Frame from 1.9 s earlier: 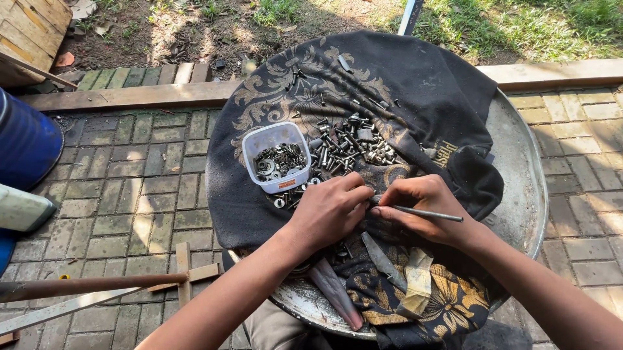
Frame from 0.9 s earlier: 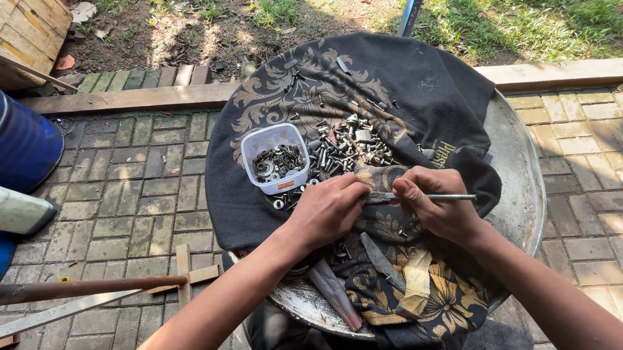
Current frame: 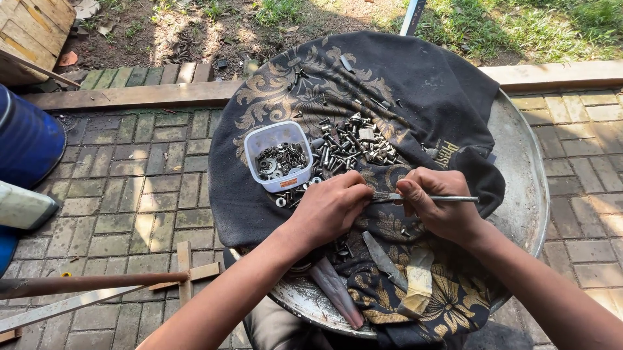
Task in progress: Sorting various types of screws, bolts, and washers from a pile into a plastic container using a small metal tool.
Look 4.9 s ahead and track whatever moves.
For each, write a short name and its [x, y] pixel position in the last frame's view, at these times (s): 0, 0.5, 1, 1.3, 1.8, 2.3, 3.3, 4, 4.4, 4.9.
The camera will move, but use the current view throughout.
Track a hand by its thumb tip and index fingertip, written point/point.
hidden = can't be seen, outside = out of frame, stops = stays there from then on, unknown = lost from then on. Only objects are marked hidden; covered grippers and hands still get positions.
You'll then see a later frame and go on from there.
slim metal craft knife: [426, 198] [419, 200] [417, 208] [416, 210] [415, 212] [418, 208] [418, 206] [424, 201] [426, 204] [422, 206]
left hand: [366, 200]/[367, 197] [364, 201]/[376, 181] [362, 202]/[373, 172] stops
right hand: [400, 177]/[410, 209] [394, 181]/[406, 210] [386, 191]/[402, 214] [385, 195]/[401, 216] [384, 197]/[398, 216] [388, 192]/[401, 214] [389, 189]/[403, 211] [398, 181]/[409, 207] [396, 184]/[409, 210] [396, 186]/[409, 210]

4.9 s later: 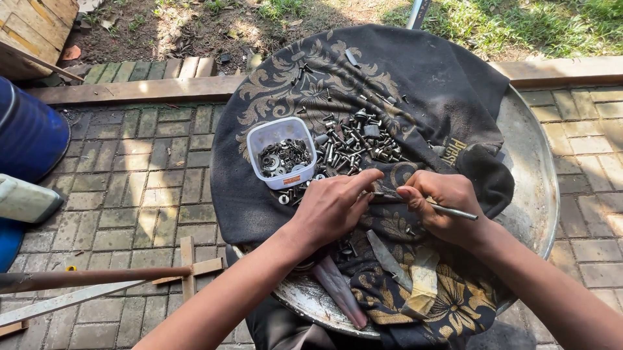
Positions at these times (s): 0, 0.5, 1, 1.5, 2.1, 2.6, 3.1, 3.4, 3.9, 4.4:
slim metal craft knife: [428, 205] [430, 205] [426, 207] [426, 219] [424, 215] [428, 213] [427, 213] [420, 222] [421, 218] [425, 212]
left hand: [364, 196]/[379, 173] [368, 194]/[381, 178] [369, 195]/[368, 198] stops
right hand: [402, 184]/[415, 209] [404, 185]/[418, 209] [403, 187]/[417, 210] [398, 200]/[416, 218] [398, 197]/[412, 216] [402, 196]/[420, 214] [399, 196]/[414, 216] [392, 210]/[411, 224] [391, 207]/[407, 222] [397, 198]/[411, 214]

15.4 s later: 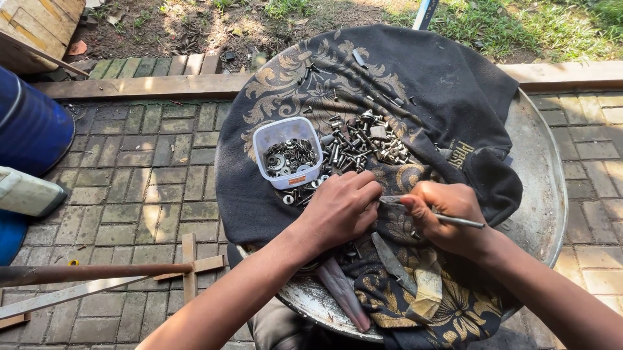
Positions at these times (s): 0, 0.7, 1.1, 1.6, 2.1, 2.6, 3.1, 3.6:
slim metal craft knife: [432, 214] [436, 209] [432, 212] [429, 213] [425, 224] [425, 222] [431, 217] [429, 215]
right hand: [405, 195]/[423, 222] [413, 188]/[426, 214] [404, 193]/[421, 216] [400, 195]/[416, 217] [399, 210]/[419, 227] [397, 208]/[416, 225] [402, 200]/[419, 220] [400, 207]/[409, 210]

